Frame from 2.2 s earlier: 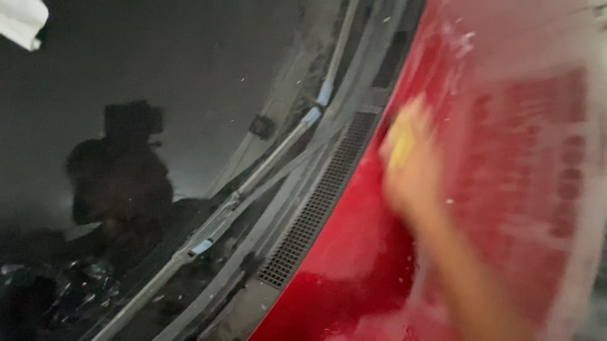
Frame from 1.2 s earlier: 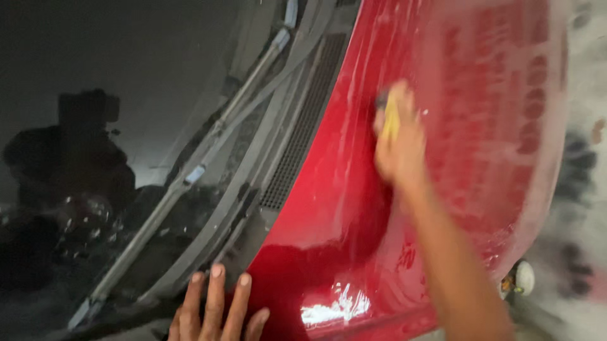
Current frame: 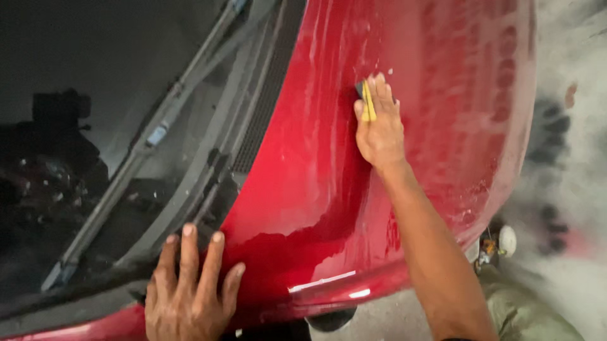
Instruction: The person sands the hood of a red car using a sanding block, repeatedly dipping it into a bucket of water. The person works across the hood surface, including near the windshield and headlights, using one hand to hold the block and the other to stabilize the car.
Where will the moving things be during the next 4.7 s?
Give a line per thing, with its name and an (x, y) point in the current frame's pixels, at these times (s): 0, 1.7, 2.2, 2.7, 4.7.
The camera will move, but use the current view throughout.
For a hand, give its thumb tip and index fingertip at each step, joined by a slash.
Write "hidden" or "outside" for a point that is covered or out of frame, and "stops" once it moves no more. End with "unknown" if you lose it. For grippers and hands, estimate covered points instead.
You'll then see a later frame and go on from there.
yellow sanding block with gray sandpaper: (367, 99) (335, 78) (330, 20) (328, 90) outside
left hand: (237, 262)/(216, 235) (233, 259)/(216, 239) (234, 259)/(219, 238) (242, 264)/(227, 247) unknown
right hand: (362, 122)/(374, 93) (339, 77)/(334, 73) (323, 30)/outside (337, 62)/(334, 55) outside

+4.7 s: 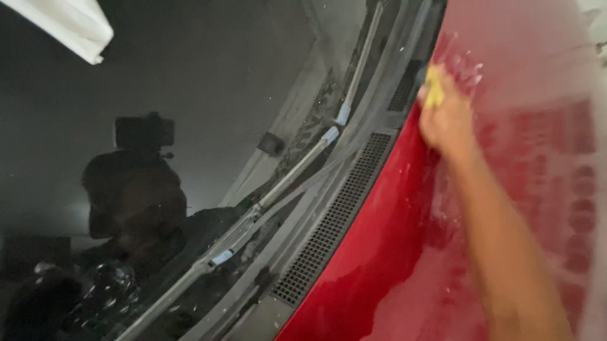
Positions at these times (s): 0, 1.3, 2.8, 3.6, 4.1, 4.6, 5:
yellow sanding block with gray sandpaper: (432, 85) (397, 189) outside outside outside outside (349, 301)
right hand: (425, 93)/(435, 70) (419, 179)/(403, 164) outside/(407, 318) outside/(405, 319) outside outside (327, 306)/(331, 276)

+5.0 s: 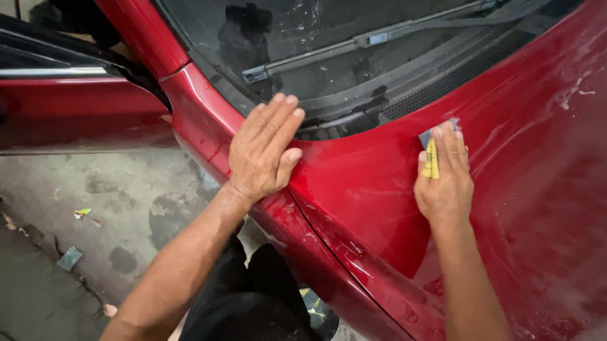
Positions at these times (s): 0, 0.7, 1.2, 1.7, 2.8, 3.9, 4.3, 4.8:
yellow sanding block with gray sandpaper: (434, 149) (359, 171) (369, 162) (451, 187) (400, 224) (397, 155) (376, 154) (397, 145)
left hand: (299, 143)/(297, 108) (299, 146)/(300, 115) (299, 148)/(301, 120) (313, 188)/(322, 150) (317, 186)/(317, 135) (268, 113)/(267, 87) (269, 115)/(266, 85) (272, 117)/(269, 86)
right hand: (412, 149)/(429, 123) (363, 165)/(375, 140) (392, 153)/(407, 131) (449, 189)/(486, 170) (388, 225)/(409, 198) (382, 155)/(386, 128) (361, 167)/(355, 132) (379, 148)/(383, 118)

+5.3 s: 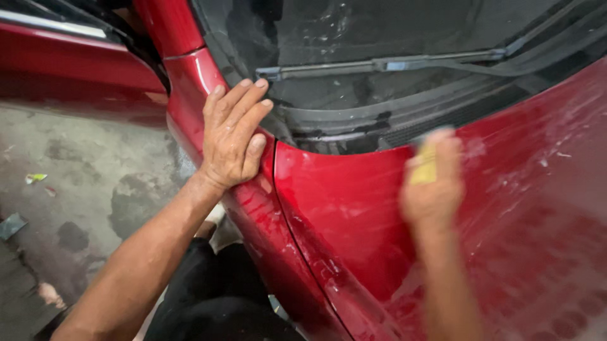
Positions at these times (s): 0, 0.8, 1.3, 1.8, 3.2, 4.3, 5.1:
yellow sanding block with gray sandpaper: (427, 159) (321, 180) (310, 206) (335, 246) (344, 212) (438, 314) (435, 207)
left hand: (263, 133)/(266, 101) (268, 132)/(272, 102) (269, 132)/(272, 100) (272, 132)/(275, 101) (280, 147)/(283, 113) (384, 250)/(401, 198) (414, 211)/(453, 207)
right hand: (406, 161)/(427, 135) (321, 199)/(329, 167) (310, 214)/(312, 178) (324, 245)/(323, 207) (344, 226)/(364, 197) (428, 310)/(449, 304) (470, 253)/(436, 226)

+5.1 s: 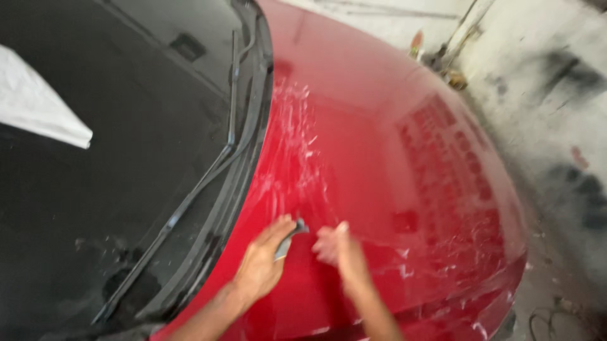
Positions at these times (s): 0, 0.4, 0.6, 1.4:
yellow sanding block with gray sandpaper: (288, 239) (291, 275) (310, 187) (295, 158)
left hand: (283, 254)/(294, 227) (296, 306)/(291, 264) (319, 204)/(310, 175) (293, 161)/(295, 146)
right hand: (345, 227)/(323, 235) (367, 247)/(373, 234) (364, 248)/(370, 233) (349, 220)/(363, 204)

